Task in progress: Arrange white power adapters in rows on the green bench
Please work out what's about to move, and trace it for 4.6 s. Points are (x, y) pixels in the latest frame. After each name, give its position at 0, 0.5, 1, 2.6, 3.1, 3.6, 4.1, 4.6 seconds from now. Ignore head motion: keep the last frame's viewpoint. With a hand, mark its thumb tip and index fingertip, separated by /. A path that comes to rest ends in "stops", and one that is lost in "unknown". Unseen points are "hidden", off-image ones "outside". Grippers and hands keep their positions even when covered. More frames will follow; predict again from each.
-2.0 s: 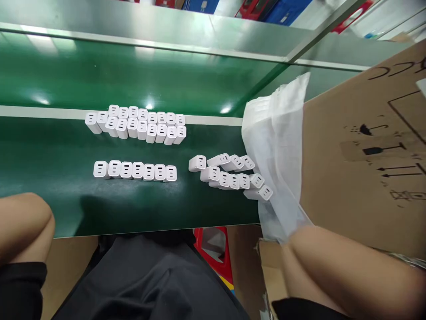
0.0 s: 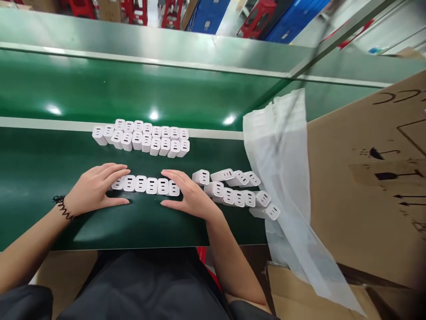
white power adapter: (152, 186) (153, 184) (153, 185) (152, 186) (152, 186) (152, 186) (157, 186) (179, 179)
left hand: (128, 198)/(130, 172) (128, 195)/(131, 171) (122, 195)/(124, 168) (118, 194)/(118, 168) (116, 194)/(119, 166) (123, 197)/(125, 168) (124, 194)/(129, 169) (123, 192)/(129, 169)

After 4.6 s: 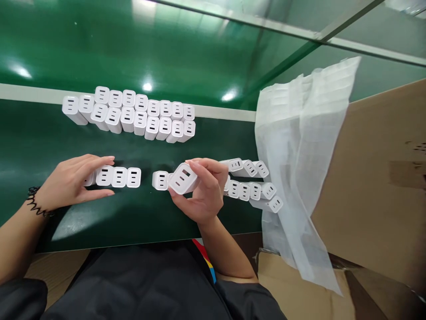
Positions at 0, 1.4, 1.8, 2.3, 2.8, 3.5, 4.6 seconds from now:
bunch of four white power adapters: (112, 177) (112, 177) (112, 177) (112, 177) (112, 177) (112, 177) (122, 180)
white power adapter: (183, 179) (187, 164) (185, 168) (182, 165) (159, 177) (164, 173) (156, 180)
left hand: (110, 188)/(114, 160) (109, 188)/(112, 158) (109, 188)/(113, 158) (108, 187)/(112, 158) (104, 186)/(109, 154) (109, 185)/(113, 156) (122, 191)/(124, 163)
right hand: (172, 181)/(189, 162) (181, 176)/(186, 178) (174, 177)/(192, 172) (173, 175)/(190, 164) (155, 184)/(158, 170) (161, 184)/(176, 170) (143, 190)/(142, 171)

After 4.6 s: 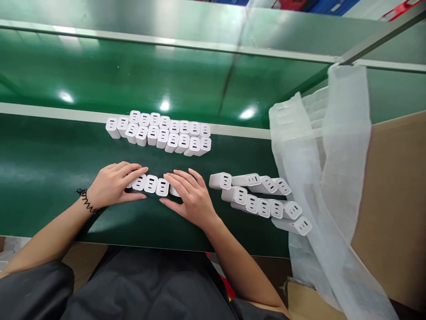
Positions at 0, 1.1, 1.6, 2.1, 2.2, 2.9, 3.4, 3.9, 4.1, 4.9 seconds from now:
bunch of four white power adapters: (145, 184) (96, 204) (46, 278) outside outside outside outside outside outside hidden
white power adapter: (174, 188) (162, 188) stops
left hand: (144, 194)/(148, 170) (64, 179)/(109, 183) (13, 271)/(59, 225) outside outside outside outside outside outside unknown
right hand: (163, 195)/(164, 178) (159, 210)/(158, 193) (52, 287)/outside (10, 319)/outside outside outside (62, 316)/outside outside/(58, 316) outside outside

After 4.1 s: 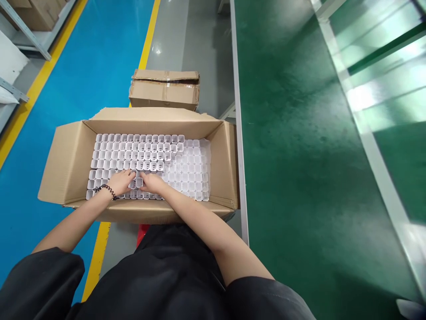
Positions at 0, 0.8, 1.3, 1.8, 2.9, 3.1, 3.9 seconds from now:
white power adapter: outside outside outside outside (143, 181) (132, 185) (120, 186)
pair of white power adapters: outside outside outside outside (152, 191) (141, 187) (129, 186)
right hand: (140, 188)/(141, 177) (203, 206)/(196, 190) outside outside (155, 189)/(144, 186) (140, 194)/(138, 197) (125, 192)/(122, 196)

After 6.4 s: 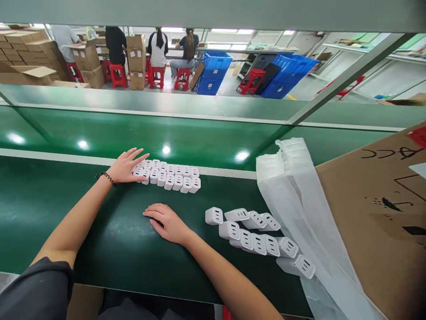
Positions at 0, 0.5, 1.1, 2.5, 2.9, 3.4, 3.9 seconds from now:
bunch of four white power adapters: (138, 172) (141, 183) (140, 192) (145, 205) (146, 207) (145, 212) (145, 215)
white power adapter: (148, 164) (154, 174) (155, 183) stops
white power adapter: (154, 176) (154, 176) (163, 190) stops
left hand: (147, 180)/(149, 156) (149, 189)/(151, 170) (134, 204)/(139, 176) (141, 218)/(149, 196) (143, 218)/(148, 200) (147, 220)/(150, 203) (149, 222)/(151, 205)
right hand: (152, 221)/(143, 217) (154, 218)/(146, 216) (161, 209)/(156, 196) (155, 216)/(154, 201) (155, 217)/(151, 202) (160, 232)/(151, 202) (162, 232)/(152, 202)

